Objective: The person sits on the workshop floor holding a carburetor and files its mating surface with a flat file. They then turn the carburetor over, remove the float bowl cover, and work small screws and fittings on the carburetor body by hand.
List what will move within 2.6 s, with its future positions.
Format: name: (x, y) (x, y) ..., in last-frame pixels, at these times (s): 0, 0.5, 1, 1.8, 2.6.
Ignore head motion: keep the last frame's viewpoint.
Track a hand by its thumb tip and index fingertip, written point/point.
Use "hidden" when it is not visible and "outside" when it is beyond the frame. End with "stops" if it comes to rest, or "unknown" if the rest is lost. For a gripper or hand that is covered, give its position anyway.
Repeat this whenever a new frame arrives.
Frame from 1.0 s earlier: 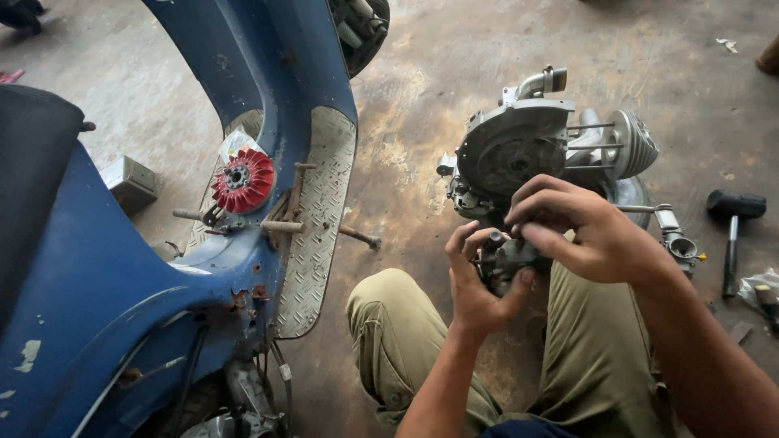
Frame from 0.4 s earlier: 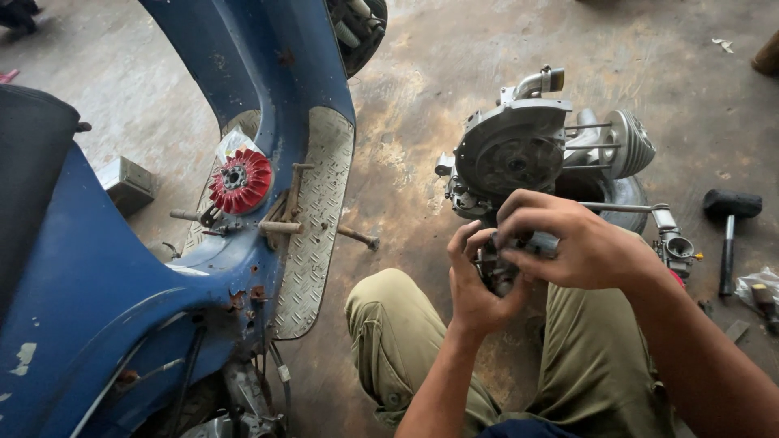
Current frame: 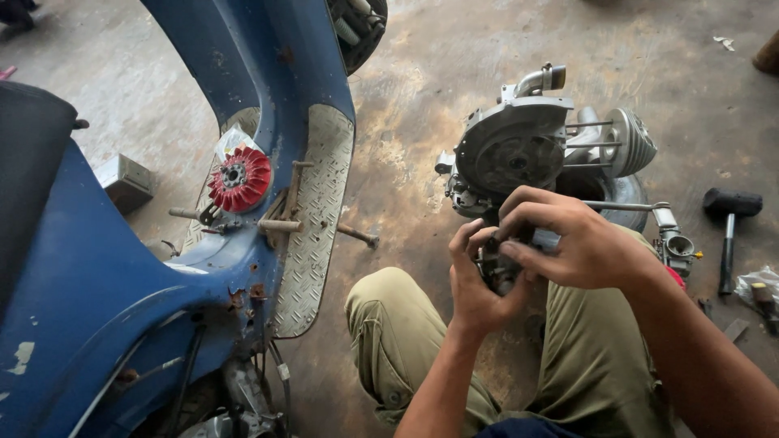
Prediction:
gray metal carburetor: (503, 260) (504, 260) (512, 261) (642, 289) (666, 265)
left hand: (529, 270)/(477, 221) (528, 271)/(480, 219) (526, 274)/(509, 229) (626, 262)/(634, 247) (678, 272)/(674, 242)
right hand: (509, 254)/(507, 240) (514, 259)/(513, 245) (615, 209)/(604, 198) (683, 279)/(678, 267) (694, 281)/(698, 273)

